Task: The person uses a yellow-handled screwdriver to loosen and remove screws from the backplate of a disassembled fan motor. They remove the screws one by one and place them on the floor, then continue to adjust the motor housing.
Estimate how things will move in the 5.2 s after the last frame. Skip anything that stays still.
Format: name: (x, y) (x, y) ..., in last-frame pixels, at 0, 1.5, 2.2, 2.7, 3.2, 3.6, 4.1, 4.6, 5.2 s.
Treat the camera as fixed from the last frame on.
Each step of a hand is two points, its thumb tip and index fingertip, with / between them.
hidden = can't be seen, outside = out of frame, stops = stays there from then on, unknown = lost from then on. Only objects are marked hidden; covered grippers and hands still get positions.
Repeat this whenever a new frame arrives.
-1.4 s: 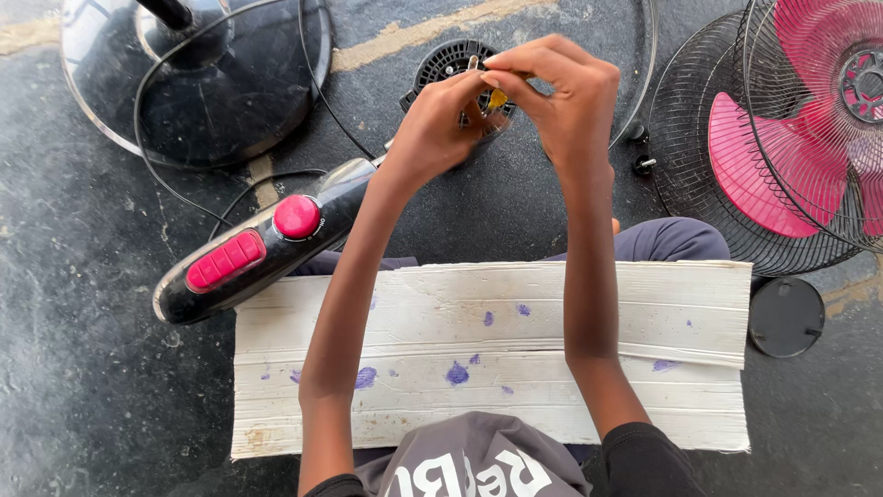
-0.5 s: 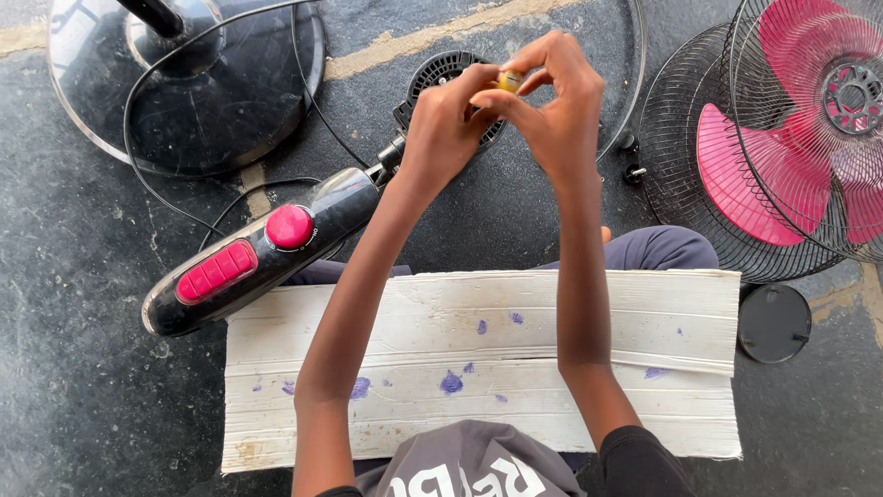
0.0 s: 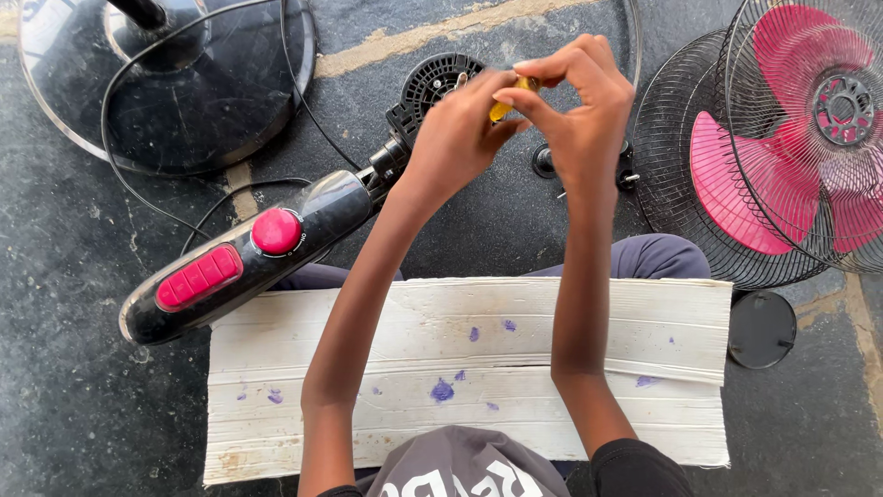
yellow-handled screwdriver: (510, 99) (523, 108) (509, 109) (510, 113) (511, 116) (517, 117) (509, 115) stops
left hand: (525, 125)/(520, 85) (447, 196)/(406, 93) (453, 191)/(409, 94) (455, 196)/(411, 98) stops
right hand: (497, 91)/(526, 65) (557, 83)/(577, 82) (536, 87)/(559, 91) (540, 90)/(563, 93) (537, 91)/(560, 93) (542, 94)/(569, 96) (533, 97)/(557, 95) stops

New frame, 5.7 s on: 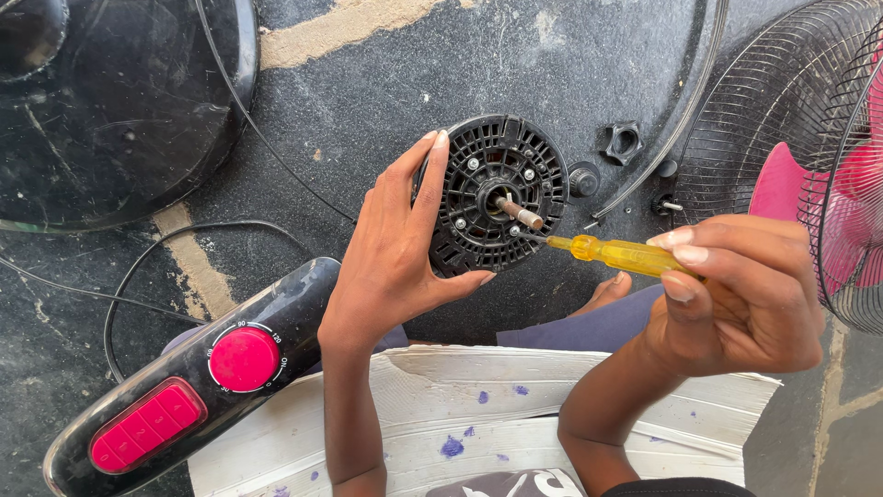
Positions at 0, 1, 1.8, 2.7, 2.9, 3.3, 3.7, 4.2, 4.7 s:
yellow-handled screwdriver: (614, 253) (571, 281) (553, 297) (564, 273) (567, 262) (574, 258) (569, 261) (573, 272) (568, 273)
left hand: (486, 279)/(441, 138) (524, 299)/(535, 253) (517, 265)/(541, 241) (547, 263)/(552, 235) (564, 263)/(562, 233) (550, 255)/(563, 224) (541, 254)/(555, 224) (540, 264)/(553, 236) (540, 269)/(549, 237)
right hand: (673, 270)/(701, 253) (562, 324)/(618, 304) (556, 314)/(553, 289) (562, 297)/(595, 272) (562, 285)/(617, 269) (573, 297)/(619, 277) (591, 287)/(629, 273) (599, 308)/(646, 274) (585, 316)/(627, 300)

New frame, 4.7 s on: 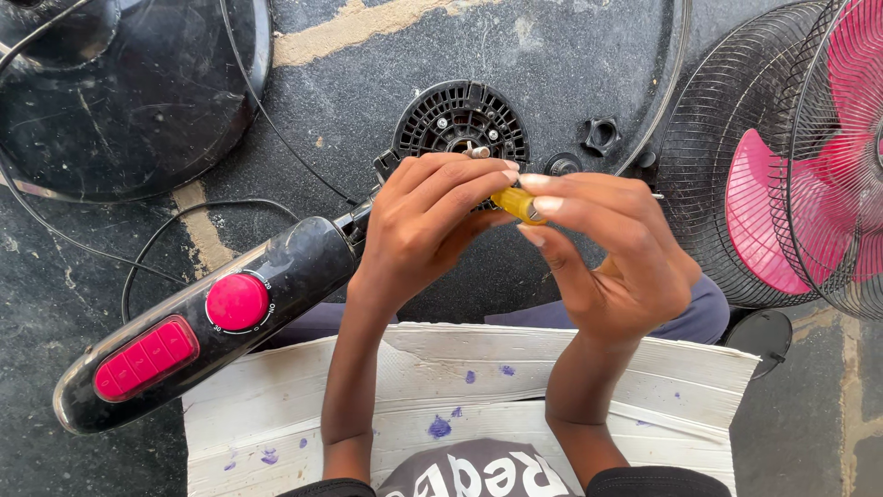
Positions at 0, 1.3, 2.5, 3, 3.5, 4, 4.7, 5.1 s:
yellow-handled screwdriver: (516, 202) (518, 204) (670, 239) (656, 248) (637, 232) (621, 218) (522, 167) (523, 157)
left hand: (504, 217)/(502, 176) (509, 212)/(512, 180) (468, 189)/(493, 167) (464, 180)/(488, 150) (463, 164)/(480, 146) (468, 173)/(486, 169) (497, 168)/(510, 137) (500, 156)/(499, 127)
right hand: (524, 227)/(554, 205) (525, 216)/(550, 196) (729, 261)/(779, 229) (717, 266)/(768, 230) unknown

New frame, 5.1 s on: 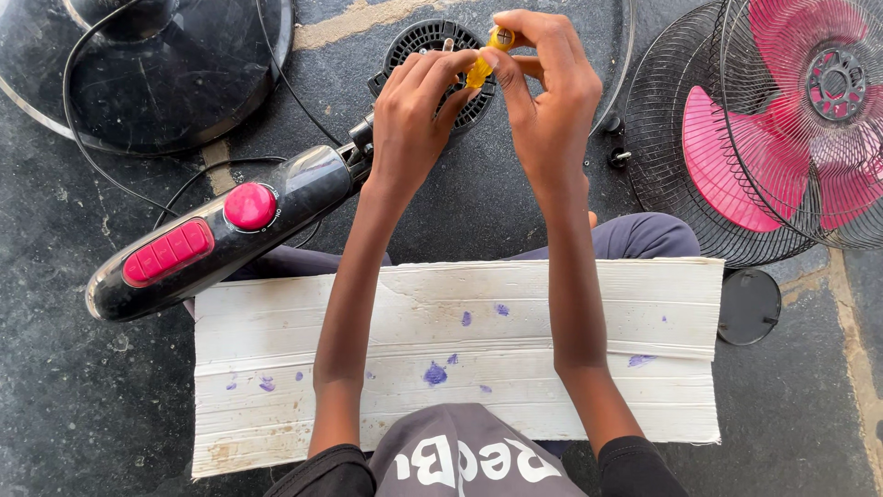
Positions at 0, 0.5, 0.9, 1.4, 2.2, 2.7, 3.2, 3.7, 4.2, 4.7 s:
yellow-handled screwdriver: (484, 64) (479, 61) (485, 63) (488, 77) (558, 78) (624, 71) (641, 57) (627, 103) (629, 112) (627, 112)
small silver screw: (466, 109) (466, 109) (466, 109) (466, 109) (466, 109) (461, 116) hidden hidden hidden (526, 118)
left hand: (475, 89)/(469, 57) (480, 88)/(473, 42) (482, 93)/(476, 51) (478, 103)/(480, 69) (454, 98)/(473, 80) (461, 111)/(468, 98) (510, 122)/(518, 107) (526, 120)/(524, 104) (530, 111)/(523, 88) (538, 159)/(521, 141)
right hand: (486, 47)/(498, 20) (481, 58)/(486, 21) (486, 56)/(498, 22) (493, 65)/(505, 42) (588, 38)/(598, 29) (680, 33)/(704, 21) (694, 10)/(694, 20) (651, 75)/(654, 70) (641, 82)/(645, 79) (638, 78)/(641, 76)

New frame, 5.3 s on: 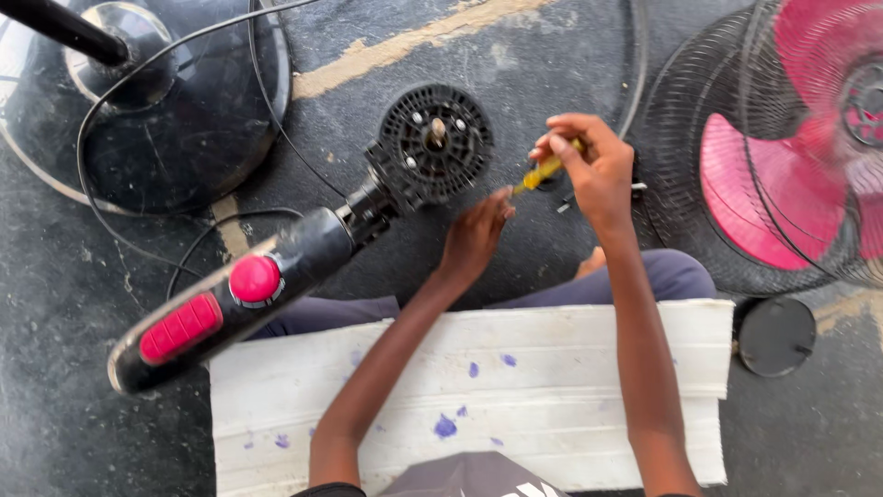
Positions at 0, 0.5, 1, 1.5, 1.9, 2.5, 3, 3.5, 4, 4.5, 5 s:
yellow-handled screwdriver: (545, 168) (515, 177) (509, 183) (529, 188) (530, 185) (531, 182) (583, 166) (427, 69) (412, 69) (412, 59) (407, 65)
left hand: (512, 213)/(506, 190) (504, 234)/(505, 211) (501, 238)/(497, 213) (480, 207)/(403, 118) (479, 197)/(414, 120) (476, 207)/(416, 114) (431, 170)/(361, 83) (433, 143)/(364, 64) (436, 136)/(364, 56) (436, 131)/(364, 50) (437, 130)/(364, 45)
right hand: (554, 138)/(549, 122) (509, 174)/(507, 149) (510, 178)/(508, 162) (529, 173)/(526, 164) (528, 168)/(526, 161) (527, 166)/(524, 157) (602, 83)/(593, 83) (424, 32)/(430, 24) (409, 36)/(418, 29) (409, 30)/(416, 24) (413, 42)/(414, 36)

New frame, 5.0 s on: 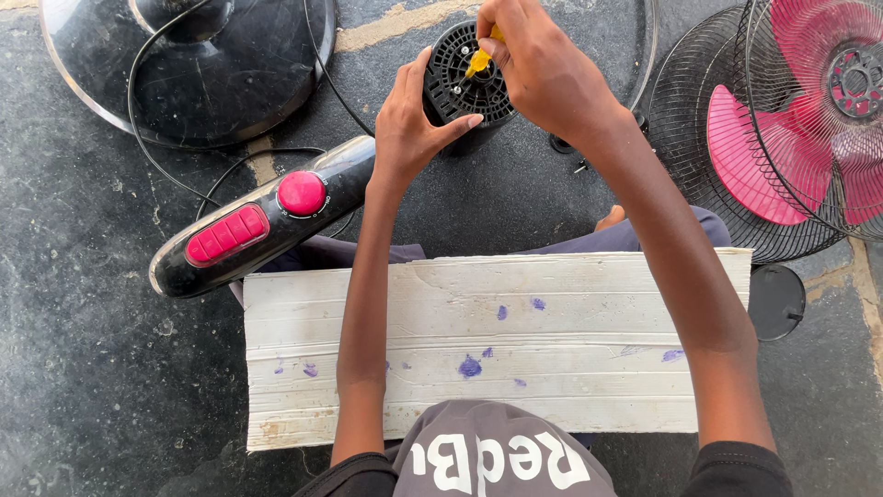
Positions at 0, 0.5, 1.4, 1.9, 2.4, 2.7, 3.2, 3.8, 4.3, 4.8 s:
yellow-handled screwdriver: (481, 57) (476, 59) (469, 60) (466, 59) (464, 57) (466, 61) (470, 53) (469, 49) (466, 34) (449, 24)
left hand: (485, 124)/(429, 50) (485, 124)/(428, 50) (473, 79)/(458, 63) (469, 72)/(455, 64) (473, 68)/(457, 58) (471, 68)/(461, 61) (473, 69)/(453, 58) (482, 71)/(465, 44) (486, 66)/(459, 32) (476, 56)/(455, 33)
right hand: (489, 38)/(491, 34) (480, 39)/(479, 34) (478, 46)/(479, 39) (474, 59)/(505, 25) (477, 62)/(465, 32) (465, 53)/(469, 25) (471, 39)/(510, 51) (473, 58)/(466, 32) (467, 33)/(475, 8) (448, 28)/(479, 13)

